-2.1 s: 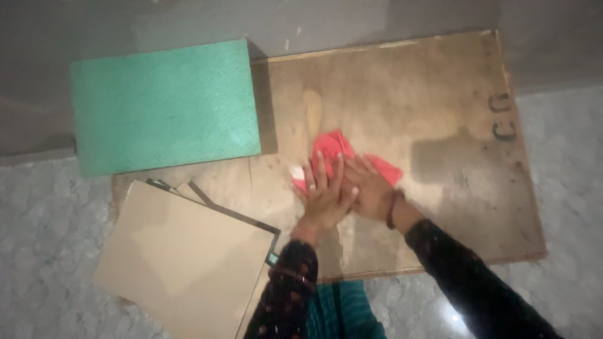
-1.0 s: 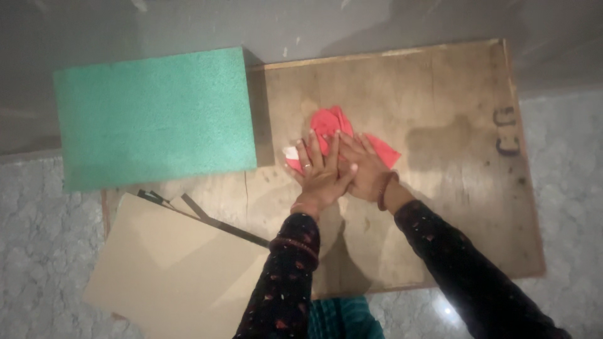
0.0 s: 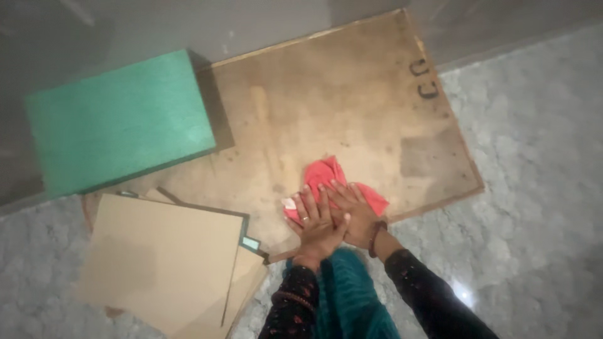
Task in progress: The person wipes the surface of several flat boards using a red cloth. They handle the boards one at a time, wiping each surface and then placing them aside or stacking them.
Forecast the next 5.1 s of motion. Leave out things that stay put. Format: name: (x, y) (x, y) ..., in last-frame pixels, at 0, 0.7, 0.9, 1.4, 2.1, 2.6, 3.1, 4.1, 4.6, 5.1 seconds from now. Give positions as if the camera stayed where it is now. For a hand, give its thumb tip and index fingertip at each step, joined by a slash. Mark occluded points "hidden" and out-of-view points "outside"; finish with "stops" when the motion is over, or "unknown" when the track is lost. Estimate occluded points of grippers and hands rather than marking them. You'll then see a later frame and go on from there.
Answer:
red cloth: (330, 186) (430, 169) (447, 158) (460, 156) (266, 179) (262, 185) stops
flat tan board: (160, 264) (160, 264) (160, 264) (160, 264) (160, 264) (162, 248) (167, 242) (334, 139) (392, 103) (393, 80)
left hand: (348, 217)/(320, 188) (451, 200)/(424, 164) (479, 196)/(457, 156) (472, 178)/(450, 144) (263, 209)/(243, 189) (199, 237)/(154, 249) (169, 253)/(134, 270) (311, 182)/(288, 158) (384, 165)/(350, 120) (388, 147)/(355, 102)
right hand: (328, 230)/(318, 204) (419, 205)/(416, 177) (444, 199)/(443, 173) (467, 174)/(465, 153) (271, 191)/(271, 174) (222, 204)/(215, 184) (225, 189)/(229, 185) (396, 131)/(391, 134) (439, 110)/(436, 108) (434, 93)/(439, 83)

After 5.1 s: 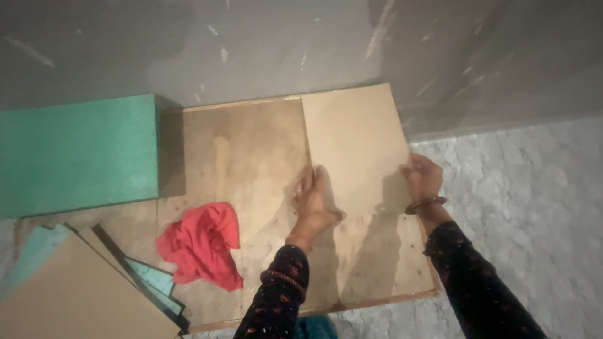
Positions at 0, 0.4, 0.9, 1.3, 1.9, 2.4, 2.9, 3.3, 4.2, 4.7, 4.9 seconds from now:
red cloth: (202, 243) (202, 243) (202, 243) (202, 243) (202, 243) (202, 243) (202, 243) (192, 234) (109, 281) (110, 270) (95, 243)
flat tan board: (356, 151) (353, 149) (351, 147) (351, 146) (351, 145) (353, 146) (369, 148) stops
flat tan board: (80, 297) (80, 297) (80, 297) (80, 297) (80, 297) (80, 297) (80, 297) (80, 297) (118, 295) (131, 293) (129, 294)
left hand: (346, 217)/(318, 166) (348, 221)/(318, 165) (346, 219)/(318, 166) (347, 218)/(320, 166) (347, 218)/(318, 166) (343, 217)/(319, 166) (248, 245)/(215, 217) (171, 282)/(139, 262) (107, 310)/(77, 303) (106, 309)/(90, 279) (106, 311)/(85, 280)
right hand: (404, 165)/(410, 156) (395, 165)/(407, 152) (396, 167)/(405, 151) (383, 171)/(391, 148) (364, 178)/(377, 150) (363, 177)/(377, 148) (264, 240)/(261, 197) (211, 260)/(199, 224) (118, 318)/(99, 274) (142, 279)/(117, 270) (114, 259)/(96, 242)

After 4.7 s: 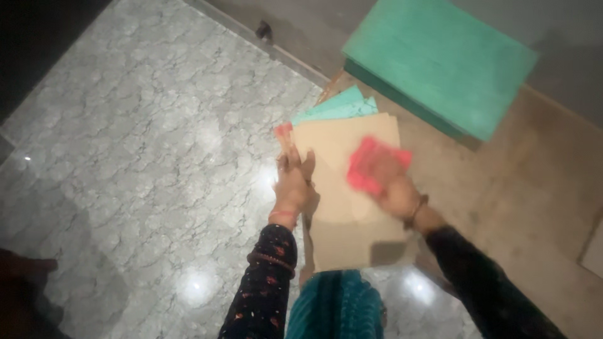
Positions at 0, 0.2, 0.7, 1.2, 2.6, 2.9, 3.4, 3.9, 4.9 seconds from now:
red cloth: (375, 166) (374, 134) (388, 204) (345, 201) (528, 143) outside outside outside outside
flat tan board: (351, 191) (349, 191) (345, 187) (349, 192) (458, 189) (560, 188) outside outside outside
left hand: (309, 185)/(314, 152) (307, 186)/(311, 150) (307, 186)/(309, 149) (306, 185)/(311, 152) (443, 165)/(418, 128) (427, 173)/(407, 146) (529, 161)/(538, 145) (545, 143)/(553, 131) (530, 80)/(536, 75)
right hand: (366, 187)/(359, 166) (353, 153)/(354, 129) (387, 228)/(372, 209) (332, 232)/(316, 206) (486, 164)/(503, 117) outside outside outside outside

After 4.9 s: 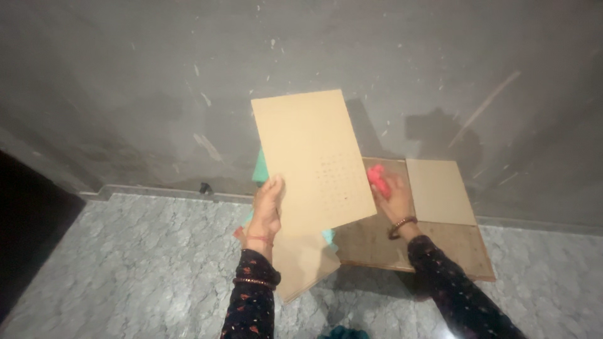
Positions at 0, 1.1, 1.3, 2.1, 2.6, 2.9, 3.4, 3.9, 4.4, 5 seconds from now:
red cloth: (379, 180) (371, 231) stops
flat tan board: (313, 162) (385, 186) (395, 189) (471, 218) (447, 200) (440, 203) (438, 203) (434, 202) (438, 202) (444, 201)
left hand: (280, 178)/(287, 172) (360, 211)/(383, 199) (368, 217)/(389, 201) (448, 257)/(446, 233) (431, 244)/(425, 243) (427, 241)/(426, 241) (421, 242)/(420, 238) (419, 242)/(416, 237) (419, 242)/(405, 240) (390, 248)/(388, 239)
right hand: (373, 187)/(381, 174) (438, 172)/(435, 174) (458, 194)/(451, 191) (465, 257)/(467, 256) (447, 247)/(452, 249) (444, 249)/(439, 248) (446, 252)/(434, 250) (442, 251)/(432, 248) (440, 258)/(428, 254) (412, 244)/(408, 240)

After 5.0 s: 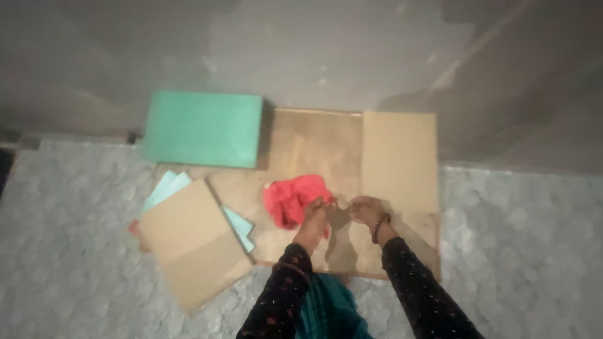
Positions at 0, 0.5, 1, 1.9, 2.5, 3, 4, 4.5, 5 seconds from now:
flat tan board: (194, 243) (171, 242) (187, 233) (179, 231) (197, 219) (198, 235) (191, 228) (201, 216) (221, 207)
left hand: (322, 211)/(325, 200) (229, 222)/(230, 213) (198, 244)/(194, 246) (179, 250)/(181, 243) (185, 226)/(190, 220) (192, 244)/(188, 248) (187, 243)/(183, 242) (185, 225)/(190, 221) (202, 205)/(209, 202)
right hand: (354, 205)/(350, 200) (264, 220)/(263, 216) (235, 226)/(237, 218) (237, 213)/(239, 209) (262, 200)/(258, 198) (253, 220)/(251, 215) (246, 211)/(250, 204) (266, 200)/(263, 199) (286, 190)/(290, 183)

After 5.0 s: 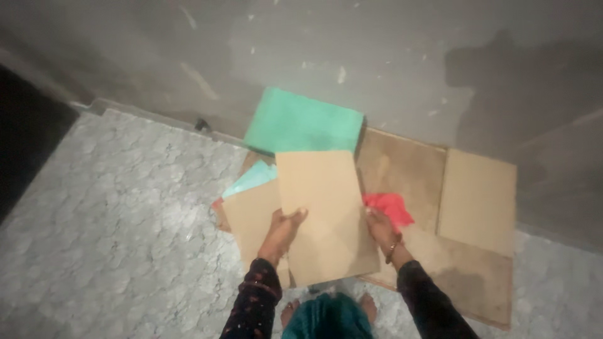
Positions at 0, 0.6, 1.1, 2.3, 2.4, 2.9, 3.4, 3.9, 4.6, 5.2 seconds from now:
red cloth: (390, 208) (371, 208) (359, 184) (478, 133) (473, 117) (473, 112) (425, 160) (489, 130) (566, 114) (533, 60)
flat tan board: (325, 217) (320, 218) (360, 190) (383, 92) (387, 88) (401, 96) (445, 79) (382, 90) (344, 70) (435, 190)
left hand: (304, 211)/(304, 209) (297, 212)/(301, 209) (323, 178)/(332, 186) (328, 96)/(337, 91) (329, 97)/(339, 93) (377, 103)/(337, 64) (377, 73)/(409, 63) (305, 75)/(332, 79) (243, 72)/(267, 70) (399, 93)/(400, 119)
right hand: (365, 211)/(366, 205) (371, 220)/(379, 200) (344, 212)/(336, 176) (448, 161)/(489, 118) (465, 134)/(499, 104) (463, 126)/(468, 106) (426, 177)/(436, 131) (497, 135)/(536, 100) (587, 94)/outside (511, 30)/outside

